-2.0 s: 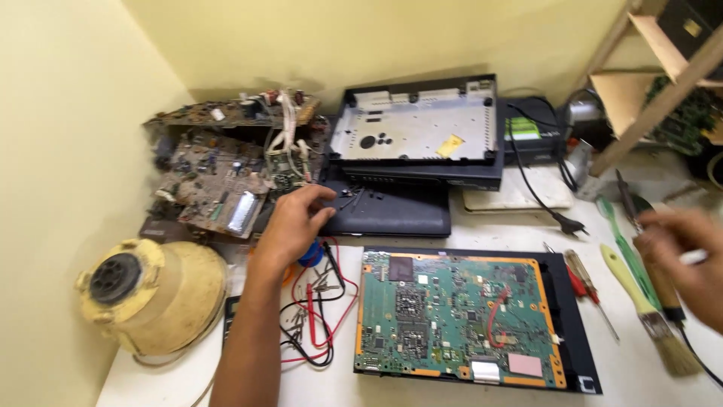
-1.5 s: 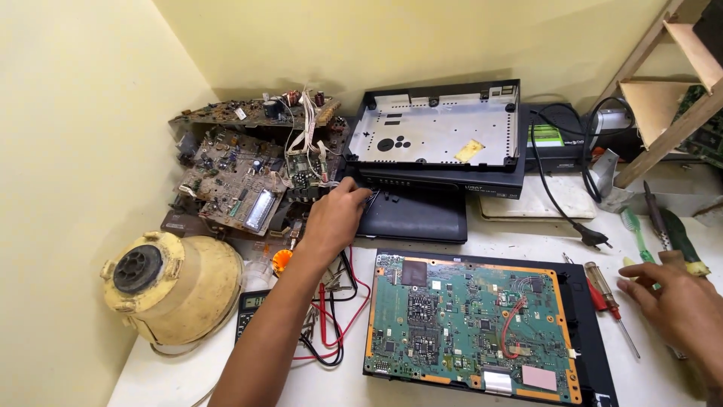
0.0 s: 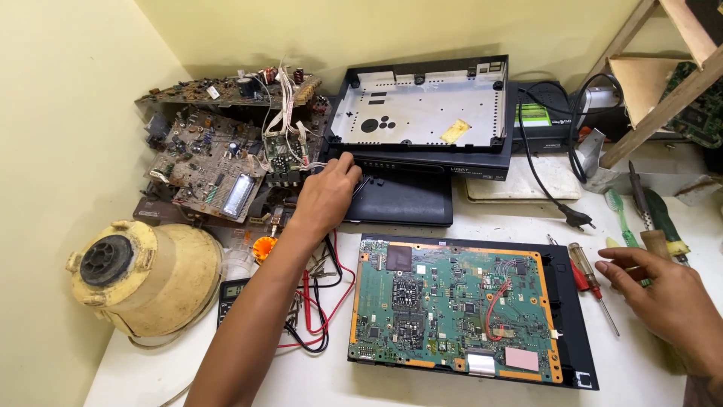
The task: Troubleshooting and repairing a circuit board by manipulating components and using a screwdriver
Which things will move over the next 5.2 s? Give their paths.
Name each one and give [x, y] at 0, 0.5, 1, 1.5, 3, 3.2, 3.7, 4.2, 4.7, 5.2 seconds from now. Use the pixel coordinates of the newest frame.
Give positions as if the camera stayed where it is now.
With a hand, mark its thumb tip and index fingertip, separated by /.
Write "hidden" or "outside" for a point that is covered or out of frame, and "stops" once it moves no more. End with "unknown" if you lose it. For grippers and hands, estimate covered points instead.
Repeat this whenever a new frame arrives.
green circuit board in black console case: [465, 309] [465, 309] [465, 309] [465, 309] [464, 306] [463, 305] [463, 306] [460, 304] [470, 303] [479, 304]
screwdriver with translucent brown handle: [591, 282] [591, 282] [591, 282] [596, 272] [619, 285] [618, 283] [619, 282] [622, 276] [629, 271] [633, 271]
tiny black screw: hidden [377, 184] [382, 210] [389, 229] hidden hidden hidden hidden hidden hidden
left hand: [340, 180]/[350, 175] [371, 192]/[376, 186] [375, 208]/[381, 211] [380, 229]/[388, 230] [345, 285]/[347, 284] [348, 285]/[350, 284] [351, 288]/[353, 288] [353, 287]/[350, 288] [362, 289]/[364, 292] [348, 276]/[351, 280]
right hand: [602, 271]/[603, 252] [586, 288]/[581, 254] [597, 278]/[586, 250] [592, 273]/[593, 254] [586, 271]/[586, 281] [586, 270]/[584, 278] [587, 270]/[586, 277] [591, 260]/[590, 269] [602, 257]/[599, 260] [605, 256]/[603, 262]

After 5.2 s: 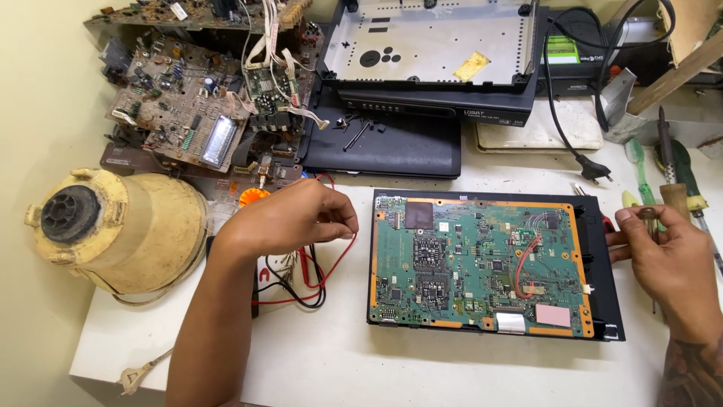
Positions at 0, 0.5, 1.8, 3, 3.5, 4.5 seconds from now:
left hand: [346, 232]/[349, 237] [365, 213]/[369, 211] [389, 245]/[392, 243] [377, 232]/[381, 237] [367, 247]/[370, 242] [366, 292]/[372, 299]

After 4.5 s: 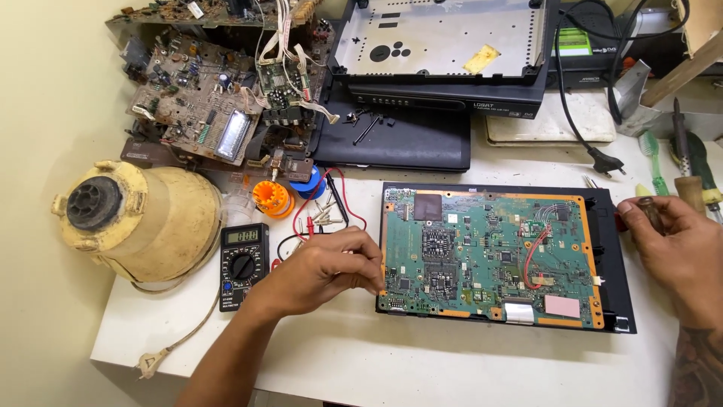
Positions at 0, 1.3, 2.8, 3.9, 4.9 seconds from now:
left hand: [375, 279]/[381, 286] [385, 287]/[381, 296] [381, 290]/[385, 288] [369, 291]/[376, 285] [370, 256]/[373, 251]
right hand: [624, 206]/[629, 202] [624, 206]/[626, 204] [621, 207]/[624, 203] [620, 206]/[624, 203] [616, 209]/[616, 193]

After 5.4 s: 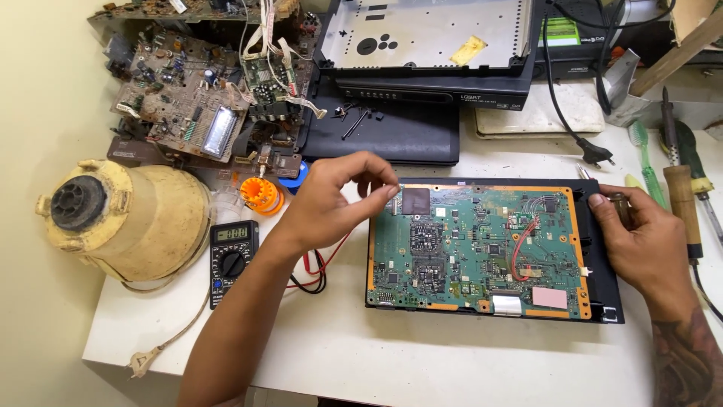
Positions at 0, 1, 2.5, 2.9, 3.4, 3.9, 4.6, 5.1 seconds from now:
green circuit board in black console case: [489, 249] [454, 256] stops
screwdriver with translucent brown handle: [622, 210] [606, 220] [579, 246] [575, 239] [564, 236] [513, 236] [639, 229] [623, 251]
left hand: [394, 191]/[392, 189] [395, 174]/[397, 174] [393, 174]/[393, 173] [392, 178]/[390, 177] [443, 229]/[455, 213] [457, 226]/[458, 197] [331, 142]/[340, 119] [317, 120]/[345, 94]
right hand: [595, 199]/[598, 195] [571, 210]/[575, 204] [543, 265]/[538, 228] [537, 260]/[539, 225] [519, 249]/[515, 217] [470, 236]/[464, 215] [599, 244]/[596, 227] [599, 260]/[600, 248]

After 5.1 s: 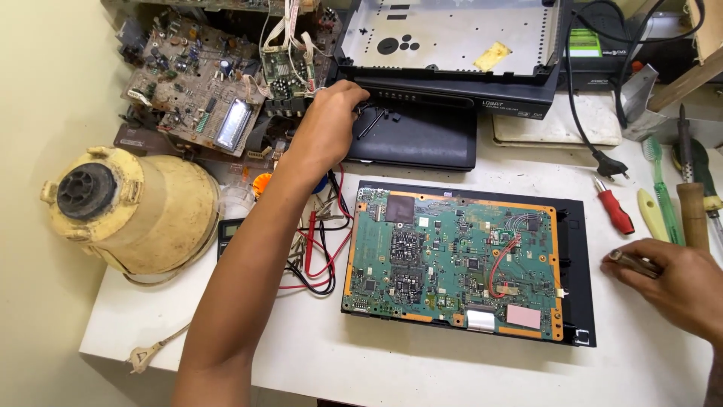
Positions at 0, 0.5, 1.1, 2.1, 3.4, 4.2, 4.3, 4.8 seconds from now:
tiny black screw: hidden hidden hidden hidden hidden [372, 95] [375, 100] [384, 167]
left hand: [336, 117]/[366, 91] [355, 107]/[363, 101] [333, 123]/[347, 112] [344, 116]/[357, 105] [341, 109]/[354, 102] [363, 103]/[371, 93] [368, 109]/[374, 98] [398, 184]/[412, 176]
right hand: [610, 271]/[611, 260] [606, 265]/[606, 253] [604, 263]/[602, 251] [603, 259]/[603, 247] [602, 256]/[600, 240] stops

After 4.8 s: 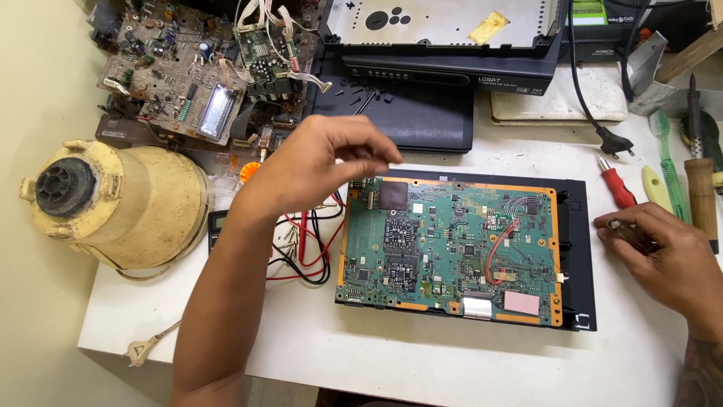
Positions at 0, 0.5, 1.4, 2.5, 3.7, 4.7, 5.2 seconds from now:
screwdriver with translucent brown handle: [631, 234] [633, 235] [528, 228] [414, 223] [394, 232] [390, 240] [379, 238]
tiny black screw: [371, 153] [383, 228] hidden hidden hidden hidden hidden
left hand: [385, 172]/[399, 162] [371, 233]/[380, 230] [356, 121]/[363, 119] [351, 129]/[354, 112] [349, 139]/[358, 123] stops
right hand: [605, 239]/[599, 221] [608, 242]/[603, 221] [515, 239]/[492, 212] [416, 231]/[392, 221] [388, 239]/[371, 239] [384, 245]/[374, 243] [374, 254]/[368, 235]

